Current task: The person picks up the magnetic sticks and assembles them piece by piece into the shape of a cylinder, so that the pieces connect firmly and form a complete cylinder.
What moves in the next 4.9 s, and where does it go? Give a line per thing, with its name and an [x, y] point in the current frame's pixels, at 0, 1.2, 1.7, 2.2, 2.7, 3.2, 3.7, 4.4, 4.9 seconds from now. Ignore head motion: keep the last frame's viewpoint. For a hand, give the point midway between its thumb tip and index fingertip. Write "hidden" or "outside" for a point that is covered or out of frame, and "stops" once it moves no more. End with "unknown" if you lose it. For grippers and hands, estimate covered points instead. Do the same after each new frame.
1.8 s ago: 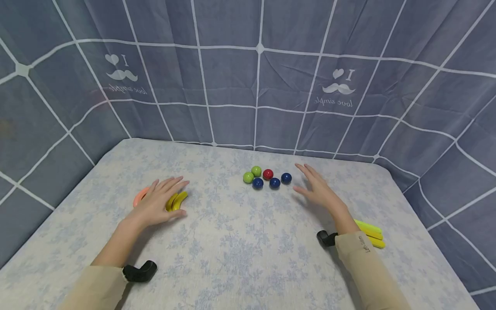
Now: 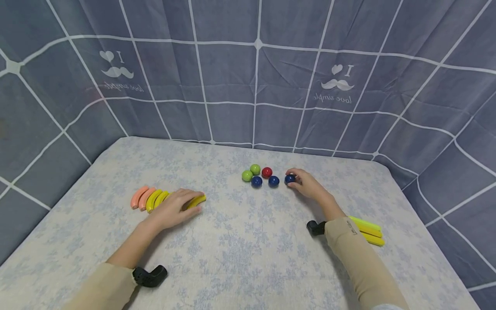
yellow curved magnetic stick: [195, 201] [215, 210] [226, 215] [228, 215] [229, 214] [231, 216] [235, 223] [237, 224] [243, 225]
blue magnetic ball: [290, 179] [272, 198] [253, 203] [248, 204] [245, 205] [244, 204] [242, 203] [239, 204] [234, 206]
left hand: [199, 203] [216, 206] [226, 211] [229, 212] [229, 211] [231, 212] [233, 210] [234, 206] [232, 206]
right hand: [284, 179] [267, 198] [249, 203] [243, 205] [241, 205] stops

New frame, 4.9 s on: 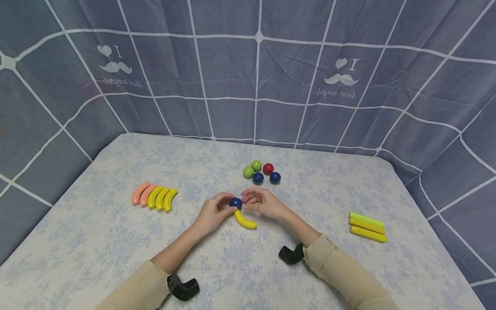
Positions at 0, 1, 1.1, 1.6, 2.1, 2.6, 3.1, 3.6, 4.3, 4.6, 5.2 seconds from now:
yellow curved magnetic stick: [244, 222] [250, 211] [250, 211] [250, 211] [250, 211] [250, 211] [251, 211] [251, 211] [248, 218] [253, 217] [253, 217]
yellow curved magnetic stick: [168, 200] [168, 200] [168, 200] [168, 200] [170, 198] [180, 197] [213, 199] [225, 199] [228, 194] stops
left hand: [233, 204] [229, 210] [222, 207] [173, 202] [170, 203] [182, 204] [216, 204] [228, 205] [226, 194] [229, 199] [236, 211]
right hand: [240, 201] [234, 212] stops

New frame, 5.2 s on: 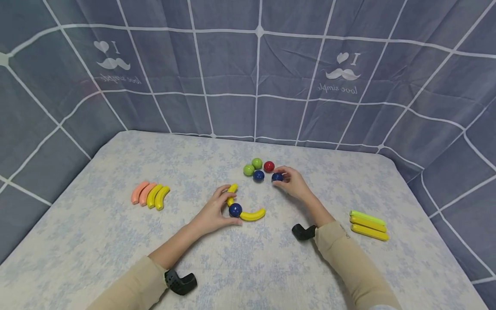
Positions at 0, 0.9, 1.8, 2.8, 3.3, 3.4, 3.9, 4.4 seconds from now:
blue magnetic ball: [277, 178] [270, 201] [267, 206] stops
blue magnetic ball: [259, 176] [259, 176] [259, 176] [259, 175] [254, 181] [251, 182] [246, 184] [245, 185]
left hand: [237, 209] [247, 218] [247, 219] [232, 191] stops
right hand: [271, 178] [266, 201] [263, 208] [256, 176] [250, 181] [247, 182] [243, 183] [253, 189]

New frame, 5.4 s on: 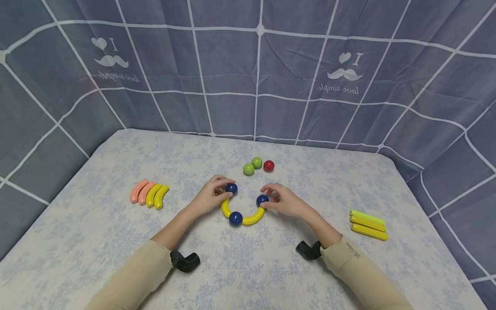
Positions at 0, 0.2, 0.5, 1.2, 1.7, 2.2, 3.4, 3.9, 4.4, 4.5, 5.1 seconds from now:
yellow curved magnetic stick: [255, 218] [256, 215] [259, 209] [255, 196] [255, 195] [251, 193] [246, 192] stops
yellow curved magnetic stick: [226, 208] [225, 209] [230, 218] [240, 222] [243, 221] stops
blue magnetic ball: [236, 219] [238, 220] [247, 221] [257, 214] [258, 210] [259, 208] stops
blue magnetic ball: [263, 201] [260, 197] [256, 192] [243, 188] [241, 187] [236, 188] [231, 189] stops
blue magnetic ball: [232, 189] [227, 191] [223, 199] [223, 208] [225, 211] [225, 214] stops
left hand: [231, 189] [227, 190] [224, 201] [229, 214] [231, 215] [229, 218] [147, 177] [132, 182] [135, 184] [135, 185] [132, 179]
right hand: [258, 200] [258, 196] [255, 192] [248, 193] [252, 203] [253, 207] stops

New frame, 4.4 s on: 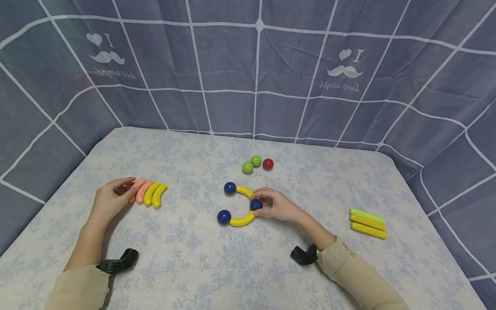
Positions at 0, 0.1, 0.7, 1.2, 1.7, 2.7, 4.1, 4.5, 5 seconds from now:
pink curved magnetic stick: [136, 188] [136, 188] [135, 182] [143, 179] [178, 186] [210, 201] [216, 203] [218, 203] [220, 202]
left hand: [132, 183] [132, 184] [130, 178] [143, 172] [178, 178] [210, 195] [216, 196] [217, 197] [220, 197]
right hand: [250, 207] [250, 207] [249, 207] [249, 207] [249, 207] [250, 207] [227, 188] stops

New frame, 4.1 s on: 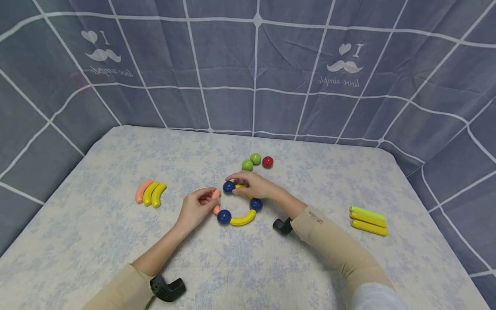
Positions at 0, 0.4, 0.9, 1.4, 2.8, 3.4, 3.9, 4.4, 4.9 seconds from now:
yellow curved magnetic stick: [243, 189] [243, 188] [243, 188] [247, 192] [259, 192] stops
blue magnetic ball: [229, 187] [229, 187] [229, 186] [240, 188] stops
pink curved magnetic stick: [215, 201] [218, 202] [220, 201] [220, 201] [233, 204] stops
yellow straight magnetic stick: [370, 228] [370, 228] [370, 228] [370, 228] [370, 228] [370, 228] [367, 225] [362, 228] [340, 243]
left hand: [215, 195] [217, 196] [219, 195] [220, 193] [237, 198] stops
right hand: [227, 187] [227, 186] [227, 187] [233, 186] [282, 191] [361, 222] [364, 228] [357, 231] [323, 227]

